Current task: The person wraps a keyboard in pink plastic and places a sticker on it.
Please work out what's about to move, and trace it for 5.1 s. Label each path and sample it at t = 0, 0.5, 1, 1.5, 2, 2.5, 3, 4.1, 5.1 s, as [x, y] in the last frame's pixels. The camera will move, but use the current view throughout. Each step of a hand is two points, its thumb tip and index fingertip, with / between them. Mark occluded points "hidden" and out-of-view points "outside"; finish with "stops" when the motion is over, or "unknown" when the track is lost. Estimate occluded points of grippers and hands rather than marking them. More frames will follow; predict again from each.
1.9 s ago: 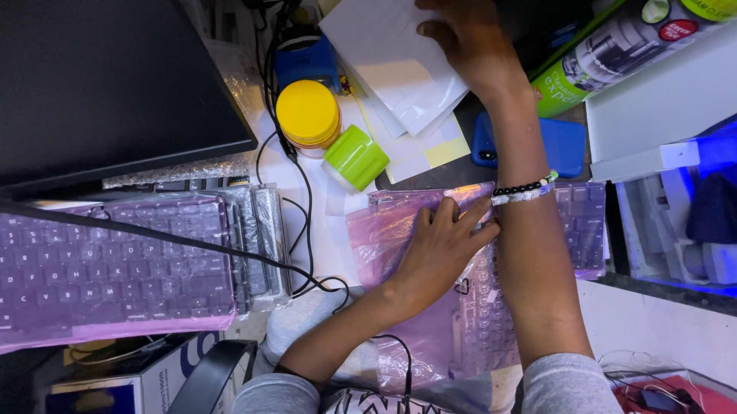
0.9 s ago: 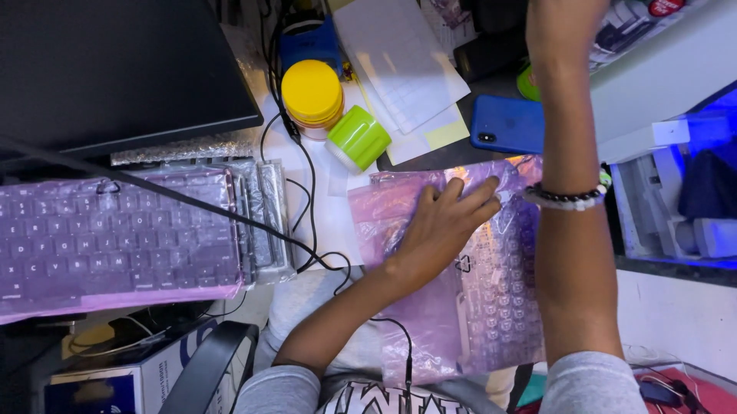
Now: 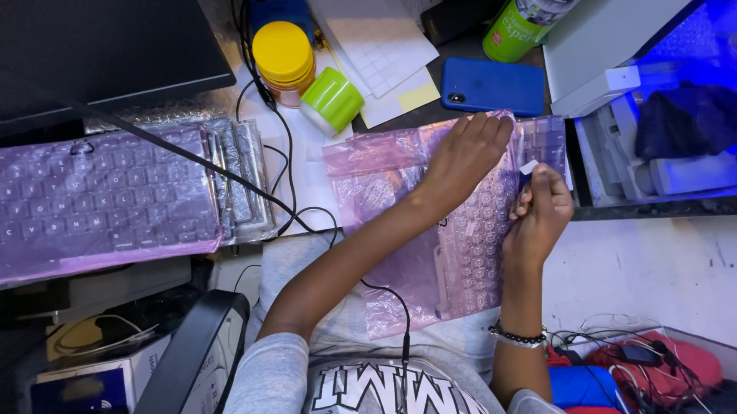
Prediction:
small white sticker: [529, 167] [527, 166] [528, 165] [535, 166] [522, 152] hidden hidden hidden [499, 148]
left hand: [495, 144]/[501, 127] [494, 145]/[498, 151] [491, 140]/[503, 146] [493, 139]/[492, 149] [491, 150]/[509, 140] [488, 149]/[511, 137] [490, 148]/[509, 136] stops
right hand: [544, 167]/[535, 175] [544, 167]/[533, 174] [546, 167]/[535, 173] [549, 168]/[543, 170] [533, 146]/[532, 150] [508, 145]/[509, 144] [504, 151]/[500, 150] [493, 169]/[492, 153] [521, 264]/[507, 248]

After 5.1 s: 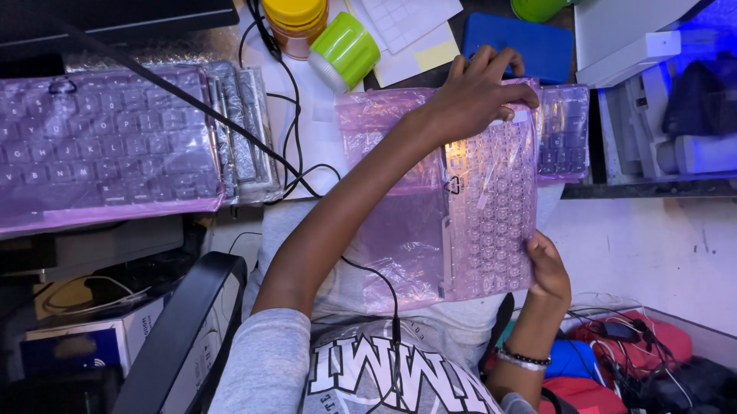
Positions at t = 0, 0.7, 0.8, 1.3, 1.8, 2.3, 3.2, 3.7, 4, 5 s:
keyboard in pink plastic bag: [472, 193] [471, 191] [473, 190] [475, 189] [500, 187] [517, 183] [512, 156] [525, 154] [518, 164] [515, 168]
small white sticker: [521, 116] [525, 114] [526, 115] [533, 115] [557, 112] [575, 110] [589, 89] hidden hidden hidden
left hand: [508, 111]/[531, 102] [456, 75]/[524, 53] [443, 79]/[507, 59] [450, 95]/[464, 76] [423, 102]/[427, 67] [406, 79]/[408, 63] [485, 164]/[516, 98] [497, 164]/[514, 83] [490, 163]/[501, 92] [442, 77]/[467, 59]
right hand: [530, 240]/[514, 223] [515, 237]/[507, 213] [515, 238]/[507, 213] [519, 239]/[511, 213] [543, 236]/[534, 211] [556, 232]/[547, 210] [574, 212]/[557, 197] [557, 33]/outside [524, 42]/[510, 20] [514, 53]/[503, 50]

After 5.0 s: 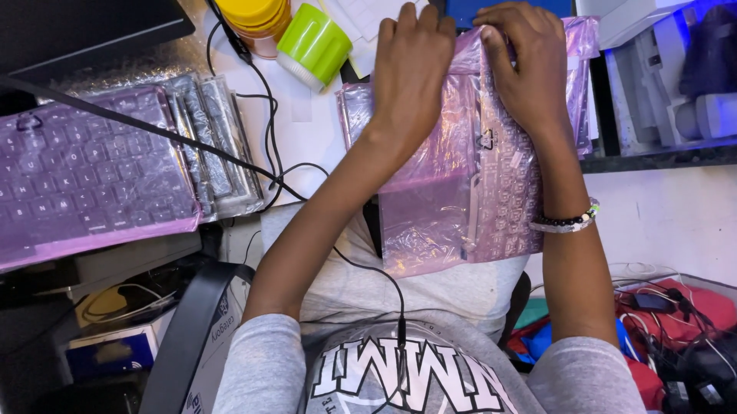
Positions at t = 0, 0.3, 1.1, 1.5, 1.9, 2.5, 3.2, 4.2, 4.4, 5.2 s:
keyboard in pink plastic bag: [502, 152] [503, 153] [505, 153] [506, 152] [506, 152] [497, 157] [503, 151] [490, 118] [495, 119] [482, 151]
small white sticker: hidden hidden hidden hidden hidden [573, 65] hidden hidden [597, 116] hidden
left hand: [416, 61]/[441, 38] [438, 87]/[459, 66] [459, 152]/[462, 117] [445, 121]/[442, 84] [464, 140]/[484, 92] [466, 138]/[482, 93] [468, 141]/[483, 90] [450, 225]/[473, 212] [404, 201]/[440, 193] [371, 135]/[387, 108]
right hand: [485, 28]/[475, 25] [486, 29]/[470, 27] [470, 48]/[465, 37] [476, 46]/[468, 40] [492, 35]/[469, 23] [485, 77]/[470, 51] [476, 41]/[480, 38] unknown

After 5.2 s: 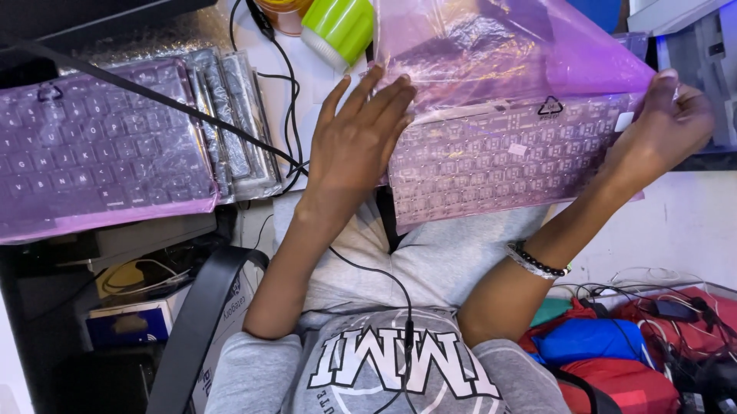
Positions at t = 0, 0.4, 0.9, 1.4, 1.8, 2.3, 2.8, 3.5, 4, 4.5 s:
left hand: [395, 118]/[414, 90] [403, 77]/[360, 25] [401, 73]/[365, 38] [399, 71]/[371, 64] [395, 72]/[370, 68] [411, 87]/[421, 81] [420, 108]/[413, 90] [443, 121]/[437, 99] [412, 132]/[451, 101] [455, 107]/[470, 96]
right hand: [673, 73]/[662, 118] [672, 78]/[658, 122] [666, 81]/[657, 103] [584, 65]/[608, 57] [564, 83]/[574, 87] [552, 94]/[566, 90] [555, 90]/[568, 91] [555, 92]/[569, 95] [555, 95]/[568, 92] [562, 91]/[568, 91]

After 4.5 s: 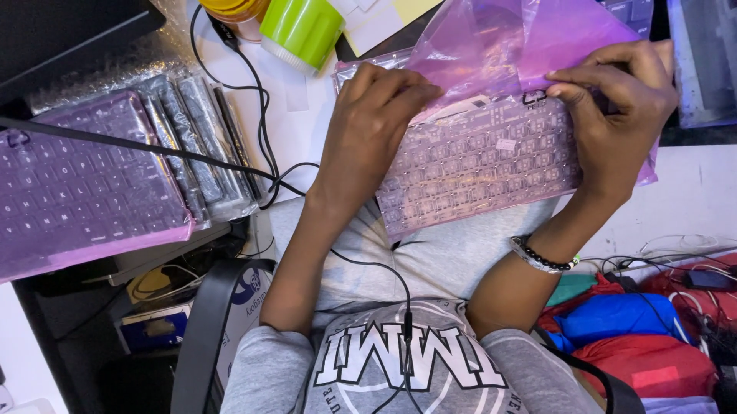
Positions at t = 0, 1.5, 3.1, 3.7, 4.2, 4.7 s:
keyboard in pink plastic bag: [501, 133] [501, 137] [486, 80] stops
left hand: [426, 102]/[439, 89] [449, 111]/[412, 64] [419, 27]/[411, 2] [412, 18]/[404, 1] [408, 70]/[422, 34] [389, 22]/outside
right hand: [547, 69]/[555, 68] [541, 72]/outside [548, 5]/outside unknown

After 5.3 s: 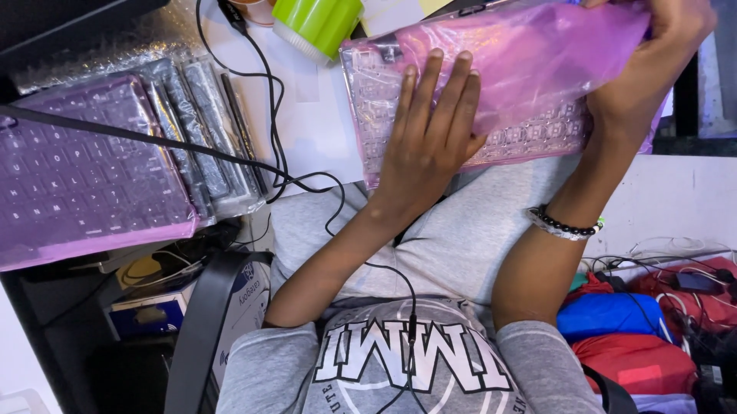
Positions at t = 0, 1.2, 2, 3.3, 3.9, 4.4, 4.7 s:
left hand: [497, 122]/[476, 72] [509, 165]/[469, 90] [508, 162]/[467, 111] [440, 125]/[464, 106] [441, 120]/[457, 101] [464, 130]/[441, 147] [459, 132]/[439, 153]
right hand: [591, 4]/[617, 29] [580, 95]/[562, 71] [581, 109]/[564, 83] [584, 74]/[568, 81] [620, 72]/[608, 83] [616, 86]/[601, 105] [607, 102]/[576, 100]

